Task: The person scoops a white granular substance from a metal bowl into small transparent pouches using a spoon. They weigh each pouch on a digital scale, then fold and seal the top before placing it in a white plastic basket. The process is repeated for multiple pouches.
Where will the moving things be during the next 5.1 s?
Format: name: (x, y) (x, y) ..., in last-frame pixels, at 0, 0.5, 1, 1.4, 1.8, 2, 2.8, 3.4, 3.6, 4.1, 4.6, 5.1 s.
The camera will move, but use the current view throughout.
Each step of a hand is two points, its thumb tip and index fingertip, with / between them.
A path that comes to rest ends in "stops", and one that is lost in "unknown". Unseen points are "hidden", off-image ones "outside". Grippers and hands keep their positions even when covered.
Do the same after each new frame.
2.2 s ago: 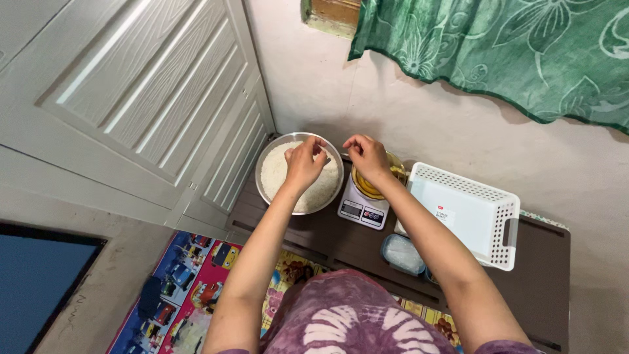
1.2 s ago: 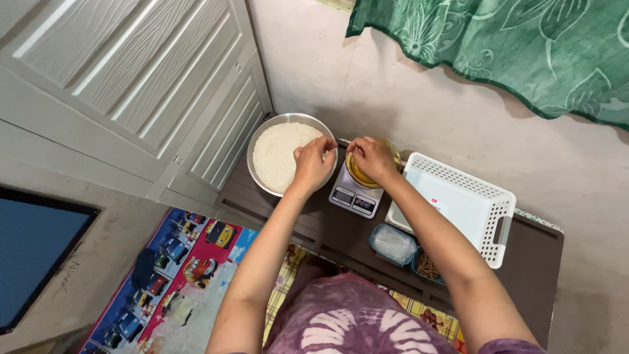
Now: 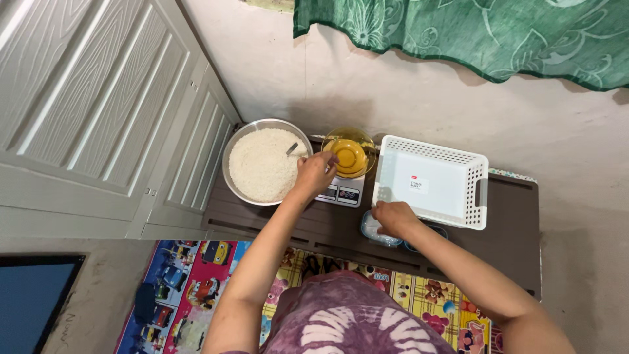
small transparent plastic pouch: (376, 222) (380, 206) (337, 176) (333, 148) (317, 160) (317, 175) (302, 215) hidden hidden hidden hidden hidden
left hand: (334, 167)/(336, 162) (348, 173)/(340, 165) (333, 176)/(330, 174) (310, 157)/(312, 156) (299, 154)/(295, 150) (294, 160)/(300, 155) (307, 179)/(310, 180) (335, 217)/(338, 189) (336, 217)/(339, 188) (335, 215)/(339, 186) (332, 215)/(341, 188) (332, 219)/(334, 190)
right hand: (379, 233)/(380, 219) (374, 198)/(373, 196) (357, 156)/(358, 153) (364, 139)/(361, 140) (356, 177)/(355, 160) (356, 170)/(353, 167) (352, 168)/(348, 164) (348, 169)/(345, 164) (348, 170)/(345, 165) (348, 186)/(346, 177) (349, 196)/(343, 189) (348, 196)/(341, 189)

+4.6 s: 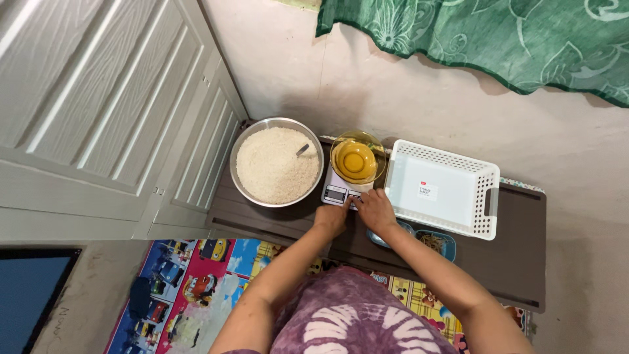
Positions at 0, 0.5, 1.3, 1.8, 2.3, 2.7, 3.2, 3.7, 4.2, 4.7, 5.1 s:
small transparent plastic pouch: hidden hidden (303, 159) (295, 161) (303, 157) (307, 165) (297, 168) (284, 170) (275, 165) (256, 155) (257, 161)
left hand: (341, 223)/(351, 196) (342, 227)/(345, 198) (304, 158)/(308, 155) (285, 146)/(286, 147) (300, 152)/(300, 156) (299, 154)/(292, 157) (293, 169)/(289, 166) (277, 171)/(275, 168) (252, 159)/(257, 146) (241, 151)/(241, 159) (251, 154)/(252, 155)
right hand: (362, 205)/(355, 198) (360, 205)/(353, 197) (358, 203)/(355, 201) (344, 177)/(341, 171) (309, 159)/(308, 158) (318, 166)/(315, 166) (301, 168)/(301, 152) (294, 171)/(288, 162) (283, 156)/(280, 157) (269, 139)/(271, 136) (264, 149)/(264, 146)

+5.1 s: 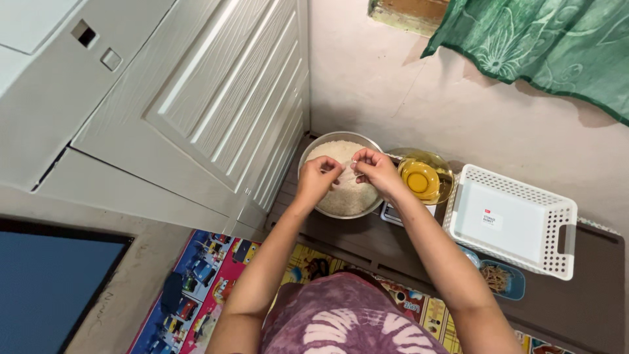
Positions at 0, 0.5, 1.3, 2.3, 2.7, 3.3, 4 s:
small transparent plastic pouch: (345, 175) (348, 170) (323, 171) (324, 172) (331, 167) (342, 159) (324, 155)
metal spoon: hidden hidden (364, 158) (368, 157) (381, 143) (364, 146) (375, 148)
left hand: (342, 167)/(340, 168) (343, 167)/(340, 159) (317, 165)/(317, 159) (323, 163)/(321, 160) (327, 152)/(328, 154) (338, 141)/(342, 143) (316, 141)/(317, 148)
right hand: (354, 164)/(354, 161) (356, 163)/(350, 153) (367, 152)/(363, 153) (381, 144)/(373, 152) (395, 133)/(384, 139) (359, 149)/(355, 147) (380, 140)/(374, 145)

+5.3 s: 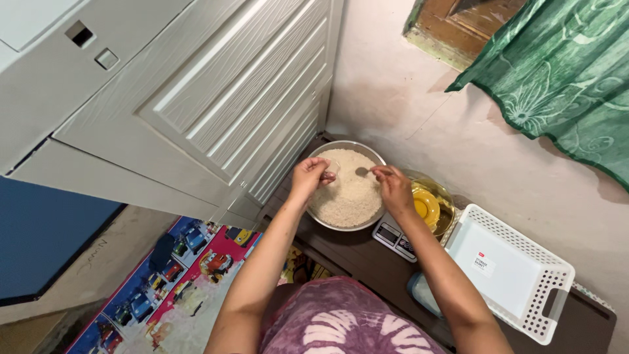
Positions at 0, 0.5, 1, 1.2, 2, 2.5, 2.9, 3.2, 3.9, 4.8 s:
metal spoon: (376, 173) (383, 177) (373, 162) (356, 173) (378, 178) (372, 158) (372, 159) (371, 177) (383, 162) (371, 181)
right hand: (376, 170)/(370, 172) (393, 171)/(384, 173) (386, 154)/(375, 155) (355, 177)/(353, 173) (388, 172)/(380, 173) (387, 148)/(375, 152) (377, 159)/(371, 160) (375, 172)/(369, 175) (400, 154)/(388, 156) (377, 178)/(372, 180)

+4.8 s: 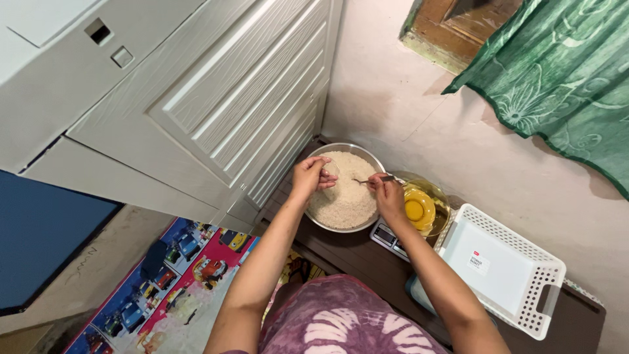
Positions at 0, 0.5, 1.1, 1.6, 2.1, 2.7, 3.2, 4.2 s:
metal spoon: (371, 181) (380, 178) (358, 162) (373, 176) (376, 184) (359, 163) (368, 176) (362, 161)
right hand: (376, 177)/(371, 180) (391, 173)/(382, 173) (362, 160)/(353, 164) (375, 175)/(370, 176) (385, 177)/(376, 182) (365, 158)/(356, 159) (369, 175)/(366, 175) (374, 154)/(363, 156)

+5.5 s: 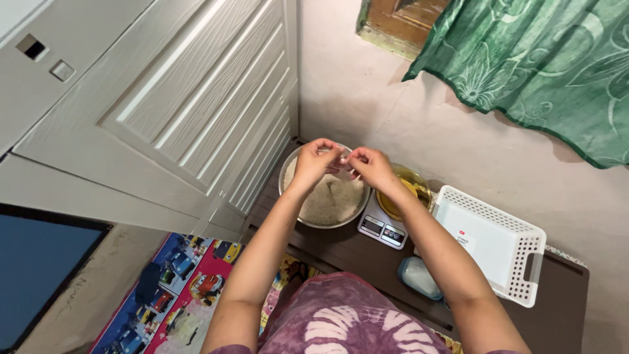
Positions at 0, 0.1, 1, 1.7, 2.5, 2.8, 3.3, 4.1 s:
small transparent plastic pouch: (343, 165) (350, 165) (380, 170) (404, 198) (401, 206) (398, 207) (392, 207) (381, 181)
left hand: (337, 149)/(338, 150) (344, 149)/(344, 151) (369, 159)/(365, 160) (399, 188)/(391, 186) (378, 174)/(375, 175) (378, 194)/(377, 187) (377, 218)/(378, 209) (373, 162)/(375, 170)
right hand: (350, 157)/(350, 159) (359, 156)/(363, 157) (394, 162)/(391, 157) (412, 197)/(415, 194) (413, 198)/(416, 199) (401, 205)/(404, 203) (397, 212)/(399, 205) (386, 182)/(384, 180)

